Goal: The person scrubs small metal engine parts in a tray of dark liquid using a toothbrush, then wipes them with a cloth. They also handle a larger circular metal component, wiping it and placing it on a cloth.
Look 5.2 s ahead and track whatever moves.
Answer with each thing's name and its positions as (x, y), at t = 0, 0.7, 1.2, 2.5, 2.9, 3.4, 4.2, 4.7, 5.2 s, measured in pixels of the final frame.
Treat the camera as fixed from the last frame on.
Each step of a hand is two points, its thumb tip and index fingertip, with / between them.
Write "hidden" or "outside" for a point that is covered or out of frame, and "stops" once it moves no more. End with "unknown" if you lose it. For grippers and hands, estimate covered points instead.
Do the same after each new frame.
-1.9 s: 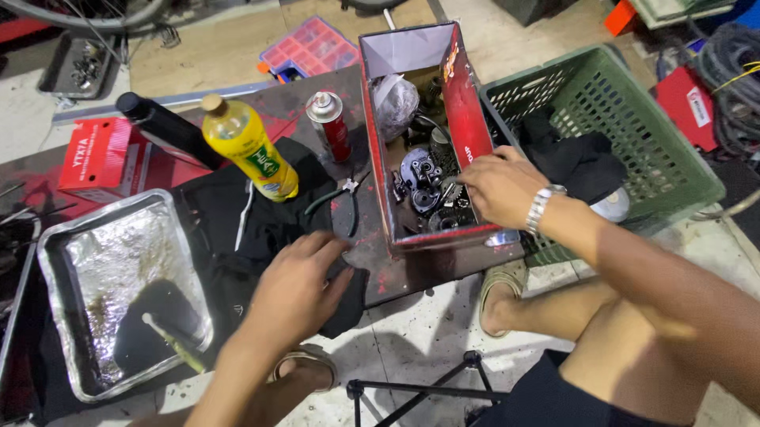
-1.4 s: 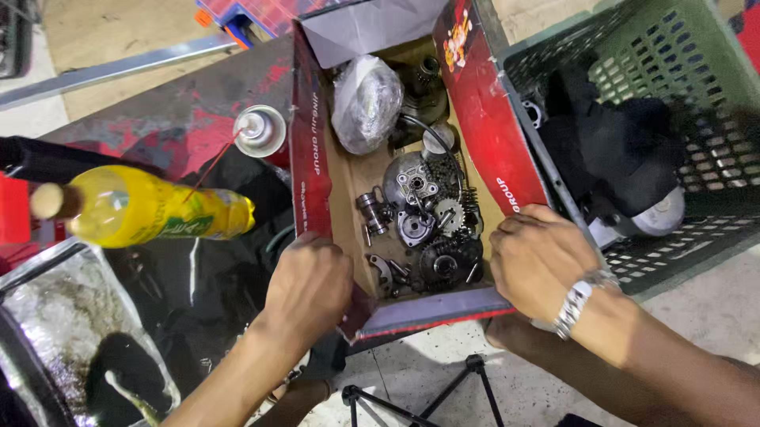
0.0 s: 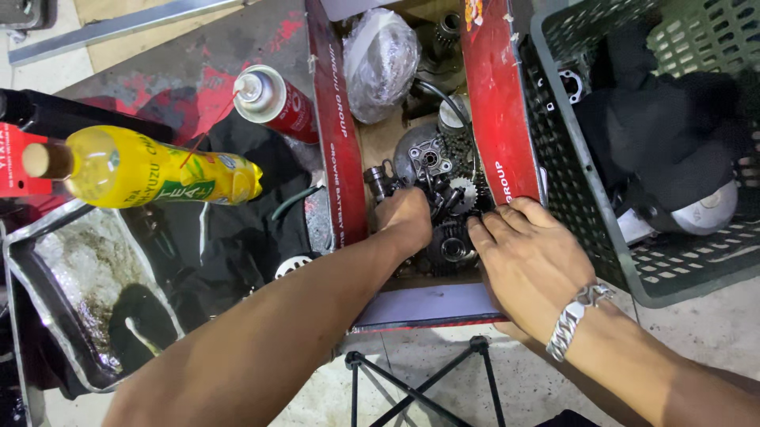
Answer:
red cardboard parts box: (422, 160) (434, 168) (431, 167) (431, 163) (434, 152) (435, 152) (428, 148) (424, 147) (434, 150)
left hand: (413, 219)/(414, 211) (409, 213)/(404, 204) (422, 204)/(423, 207) (270, 258)/(253, 239) (420, 230)/(415, 233) (430, 186)/(425, 187) (437, 235)/(433, 238) (413, 202)/(412, 204) (423, 205)/(425, 207)
right hand: (500, 308)/(478, 218) (487, 272)/(478, 229) (484, 267)/(474, 227) (479, 269)/(471, 232) (488, 263)/(481, 224) (486, 258)/(481, 216) (495, 260)/(489, 220) (489, 259)/(487, 217) (511, 265)/(498, 229)

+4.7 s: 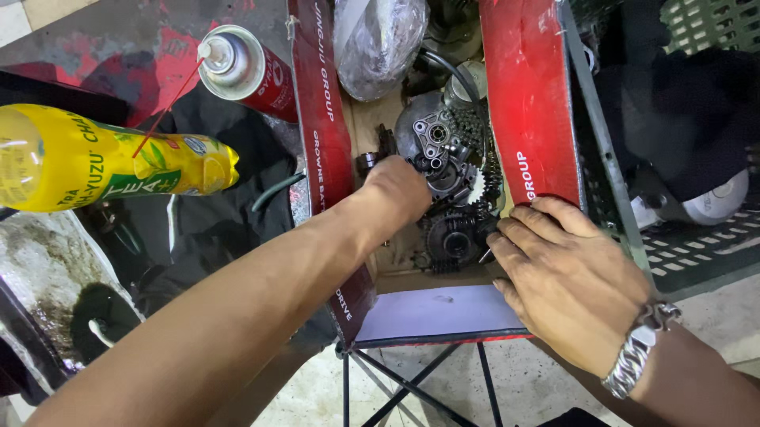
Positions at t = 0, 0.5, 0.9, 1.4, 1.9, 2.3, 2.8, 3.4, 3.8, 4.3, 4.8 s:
red cardboard parts box: (430, 154) (441, 158) (436, 166) (443, 170) (442, 167) (440, 175) (430, 177) (432, 178) (432, 173) (441, 177) (440, 179)
large round steel gear with hub: (455, 242) (455, 242) (455, 242) (455, 242) (455, 242) (455, 242) (455, 242) (457, 254) (420, 224) (417, 229) (415, 236)
left hand: (407, 202)/(404, 203) (419, 206)/(419, 207) (425, 209)/(430, 196) (416, 226)/(419, 204) (389, 227)/(397, 214) (451, 212)/(451, 198) (399, 154)/(398, 157) (459, 264)/(432, 226) (428, 212)/(411, 185) (422, 177)/(424, 159) (465, 274)/(455, 274)
right hand: (502, 282)/(499, 232) (527, 289)/(512, 245) (520, 307)/(487, 249) (518, 314)/(485, 255) (520, 312)/(484, 255) (522, 319)/(484, 270) (525, 319)/(486, 268) (543, 334)/(498, 274) (542, 326)/(495, 265) (544, 332)/(499, 272) (542, 343)/(498, 282)

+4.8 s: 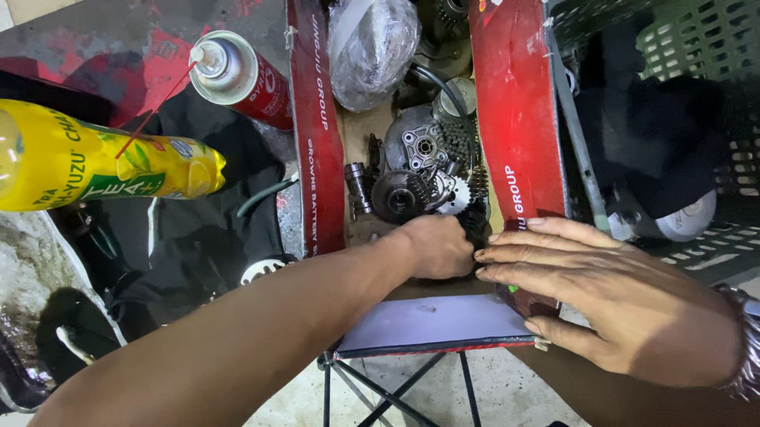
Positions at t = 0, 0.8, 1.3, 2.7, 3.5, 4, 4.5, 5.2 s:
red cardboard parts box: (425, 166) (428, 200) (425, 238) (431, 170) (417, 146) stops
large round steel gear with hub: (400, 198) (400, 198) (400, 198) hidden (519, 208) (524, 199) (594, 166) (439, 290)
short steel camshaft: (357, 190) hidden hidden hidden hidden hidden (446, 202) (532, 320)
left hand: (451, 265)/(442, 266) (131, 330)/(120, 315) (216, 334)/(212, 327) (442, 221)/(440, 188) (456, 217)/(442, 149) (392, 178)/(385, 162) (453, 214)/(431, 143) outside/(591, 381)
right hand: (526, 329)/(484, 270) (516, 312)/(500, 258) (402, 404)/(382, 350) (534, 240)/(526, 204) (558, 201)/(536, 189) (568, 194)/(544, 179) (679, 153)/(631, 143) (549, 276)/(500, 271)

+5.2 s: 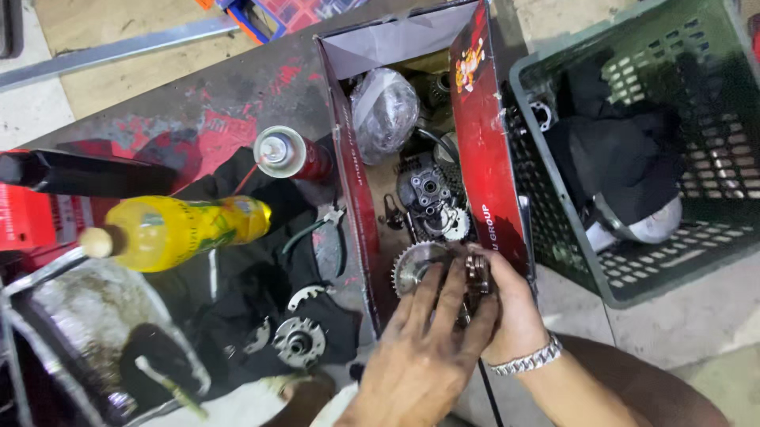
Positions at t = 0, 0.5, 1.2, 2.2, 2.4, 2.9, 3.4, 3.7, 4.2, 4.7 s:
large round steel gear with hub: (425, 273) (453, 291) (451, 295) (446, 303) stops
short steel camshaft: (477, 278) (478, 327) (471, 333) (466, 340) stops
small flanged metal cover: (432, 224) (432, 224) hidden (429, 302) stops
tiny steel roller: hidden hidden hidden hidden hidden hidden hidden (410, 219) (408, 235) (407, 240)
left hand: (470, 336)/(491, 291) (411, 287)/(401, 262) (407, 205)/(404, 202) (394, 209)/(378, 194) (382, 194)/(365, 187) (405, 219)/(397, 220) (405, 217)/(400, 215) (405, 224)/(410, 226) (404, 235)/(402, 233) (407, 243)/(402, 239)
right hand: (489, 252)/(460, 252) (510, 279)/(468, 278) (498, 291)/(469, 285) (491, 300)/(463, 291) stops

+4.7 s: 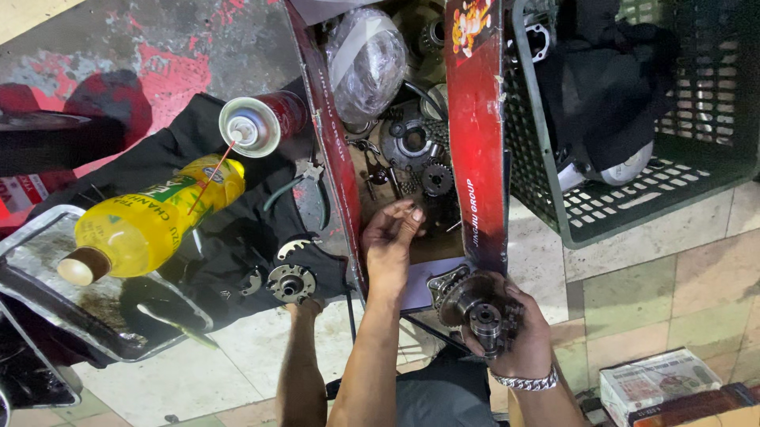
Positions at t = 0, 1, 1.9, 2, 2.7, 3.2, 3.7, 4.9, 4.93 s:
tiny steel roller: (417, 213) (315, 301) (242, 372) (246, 373) (231, 332) (229, 353) hidden (288, 249) (288, 248)
left hand: (417, 218)/(410, 212) (318, 307)/(312, 301) (242, 377)/(235, 363) (244, 378)/(238, 366) (231, 339)/(226, 326) (234, 368)/(233, 354) (235, 382)/(223, 373) (287, 251)/(280, 243) (287, 251)/(281, 244)
right hand: (515, 287)/(483, 275) (469, 117)/(452, 112) (409, 343)/(404, 330) (415, 341)/(408, 325) (367, 369)/(358, 329) (354, 339)/(350, 311) (366, 357)/(367, 338) (350, 317)/(327, 286) (349, 317)/(327, 286)

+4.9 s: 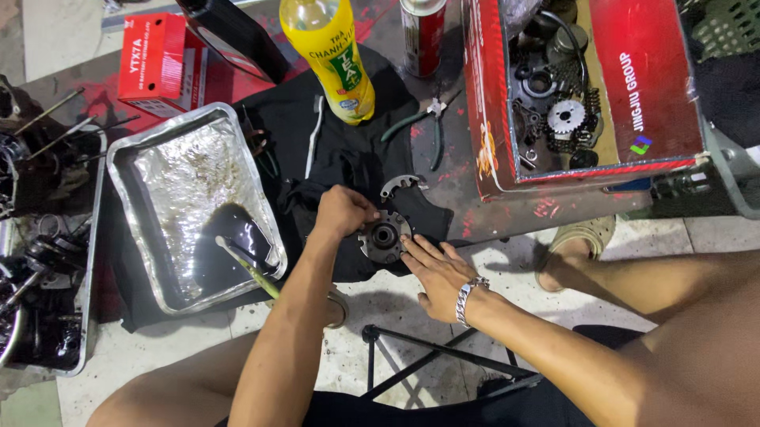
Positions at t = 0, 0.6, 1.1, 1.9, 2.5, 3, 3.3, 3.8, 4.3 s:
left hand: (377, 215)/(373, 209) (342, 219)/(344, 213) (319, 257)/(315, 256) (372, 255)/(368, 251) (327, 253)/(323, 249) (335, 256)/(332, 253) (321, 261)/(318, 253) (327, 254)/(322, 251) (397, 247)/(391, 240)
right hand: (424, 299)/(408, 255) (420, 300)/(407, 256) (423, 301)/(408, 255) (421, 302)/(407, 256) (422, 302)/(408, 256) (426, 282)/(415, 252) stops

